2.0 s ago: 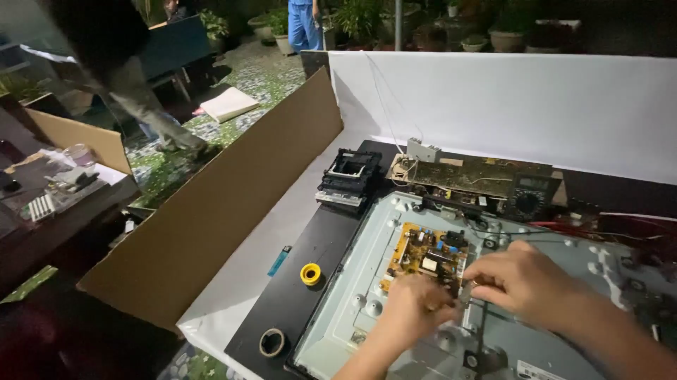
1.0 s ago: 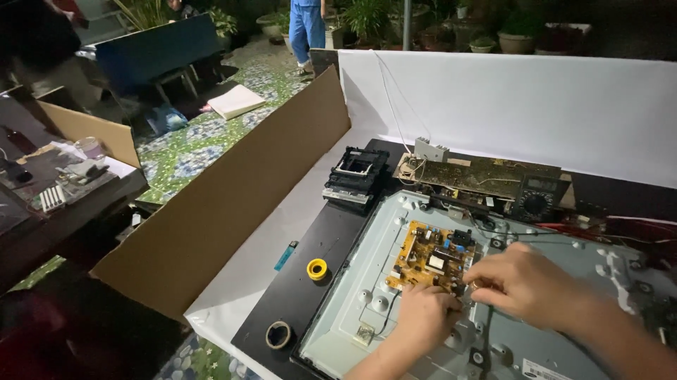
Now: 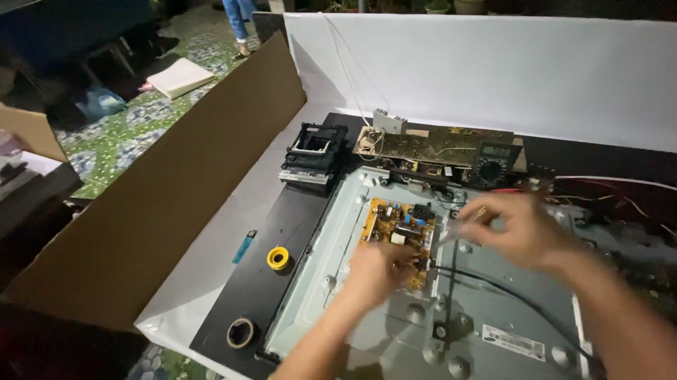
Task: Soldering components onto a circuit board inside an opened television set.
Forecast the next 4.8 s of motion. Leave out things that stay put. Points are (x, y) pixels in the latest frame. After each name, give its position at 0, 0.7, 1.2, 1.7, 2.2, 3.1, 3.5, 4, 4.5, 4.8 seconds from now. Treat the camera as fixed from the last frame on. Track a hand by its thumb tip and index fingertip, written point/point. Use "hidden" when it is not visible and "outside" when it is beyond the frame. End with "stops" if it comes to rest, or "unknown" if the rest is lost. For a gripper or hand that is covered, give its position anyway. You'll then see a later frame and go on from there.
clear-handled tester screwdriver: (455, 229) (454, 194) (467, 213) (443, 200) (441, 197) (438, 185) (444, 188) (442, 182) (444, 188) (444, 188)
left hand: (404, 273)/(414, 256) (432, 213)/(430, 211) (384, 243)/(385, 233) (413, 212)/(417, 204) (422, 213)/(417, 206) (444, 206)/(434, 198) (444, 204)/(439, 199) (455, 187)/(442, 189) (453, 195)/(447, 190) (460, 197)/(447, 190)
right hand: (461, 231)/(461, 222) (463, 195)/(457, 188) (475, 215)/(469, 204) (455, 206)/(449, 197) (452, 199)/(445, 191) (435, 186)/(444, 182) (445, 192)/(448, 186) (439, 189)/(445, 177) (449, 185)/(458, 180) (453, 187)/(455, 181)

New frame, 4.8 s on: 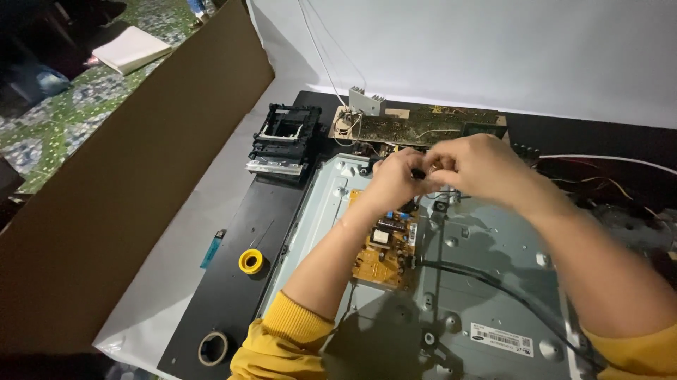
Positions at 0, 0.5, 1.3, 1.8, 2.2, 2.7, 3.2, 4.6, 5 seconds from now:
clear-handled tester screwdriver: (425, 176) (430, 176) (430, 171) (434, 169) (399, 171) (403, 180) (404, 179) (402, 175) (398, 174)
left hand: (442, 185)/(428, 176) (441, 183)/(434, 170) (442, 185)/(430, 171) (438, 189)/(429, 168) (375, 176)/(377, 175) (393, 191)/(398, 187) (384, 188)/(390, 184) (412, 185)/(403, 178) (414, 186)/(398, 181)
right hand: (434, 177)/(436, 169) (435, 170)/(445, 166) (429, 168)/(436, 162) (436, 162)/(440, 158) (403, 163)/(403, 158) (409, 170)/(407, 165) (411, 168)/(411, 165) (404, 168)/(415, 166) (406, 173)/(404, 170)

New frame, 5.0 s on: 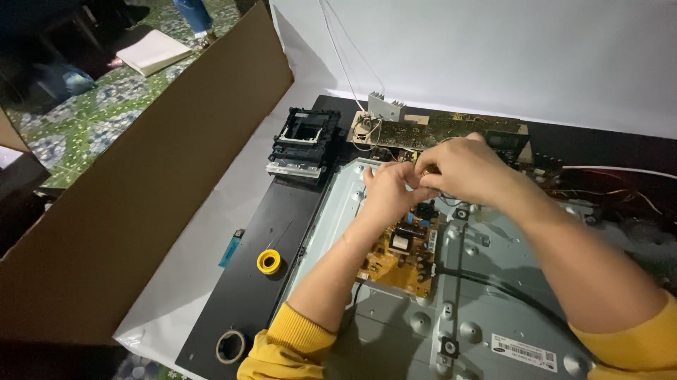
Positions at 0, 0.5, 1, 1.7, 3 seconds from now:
left hand: (432, 194)/(417, 188) (430, 191)/(422, 176) (438, 197)/(426, 190) (430, 194)/(426, 181) (427, 189)/(423, 175)
right hand: (426, 180)/(424, 178) (433, 172)/(425, 173) (421, 178)/(422, 179) (434, 166)/(428, 172) (418, 169)/(435, 163)

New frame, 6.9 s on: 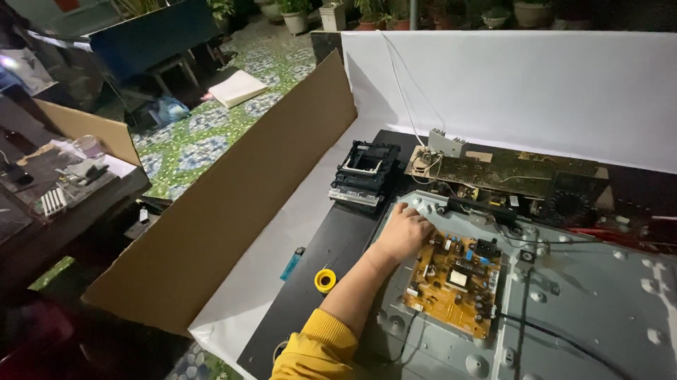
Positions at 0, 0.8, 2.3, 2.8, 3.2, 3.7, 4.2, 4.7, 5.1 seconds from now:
clear-handled tester screwdriver: hidden hidden (491, 241) (472, 220) (457, 213) (454, 212) (445, 210) (439, 208) (440, 206)

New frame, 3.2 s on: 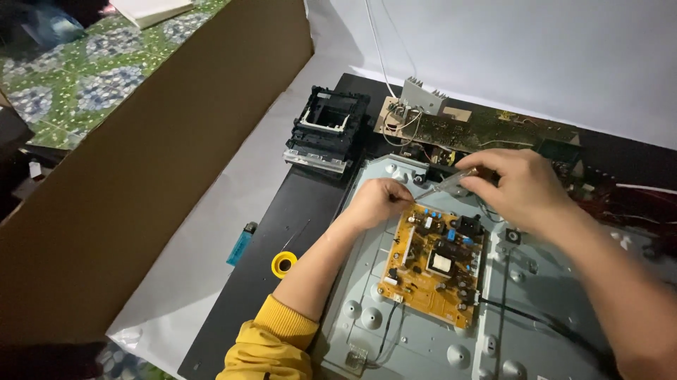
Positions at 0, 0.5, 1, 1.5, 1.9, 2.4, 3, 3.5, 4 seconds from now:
clear-handled tester screwdriver: (445, 185) (441, 183) (432, 182) (423, 179) (425, 176) (422, 168) (431, 177) (430, 176) (427, 174)
left hand: (406, 207)/(408, 203) (408, 209)/(410, 202) (407, 207)/(411, 202) (404, 205)/(411, 200) (413, 205)/(410, 196) (414, 201)/(410, 199) (415, 203)/(412, 197) (415, 203)/(413, 199) (429, 193)/(421, 180)
right hand: (468, 181)/(462, 164) (462, 179)/(453, 169) (451, 174)/(442, 169) (432, 161)/(437, 164) (422, 155)/(444, 155) (434, 162)/(430, 155) (432, 153)/(457, 160) (443, 162)/(444, 160) (429, 150)/(458, 160)

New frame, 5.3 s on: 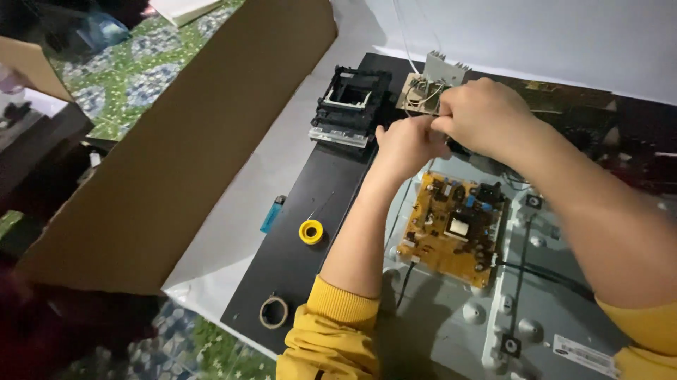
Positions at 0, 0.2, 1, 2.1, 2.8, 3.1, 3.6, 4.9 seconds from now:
left hand: (448, 155)/(436, 148) (446, 154)/(430, 148) (441, 153)/(440, 133) (427, 171)/(422, 170) (423, 175)/(425, 171) (416, 173)/(420, 165) (424, 177)/(423, 172) (428, 172)/(427, 161)
right hand: (443, 115)/(455, 126) (440, 115)/(453, 126) (443, 124)/(452, 121) (436, 118)/(443, 116) (453, 122)/(443, 122) (454, 122)/(438, 126) (441, 123)/(436, 115) (449, 119)/(441, 126)

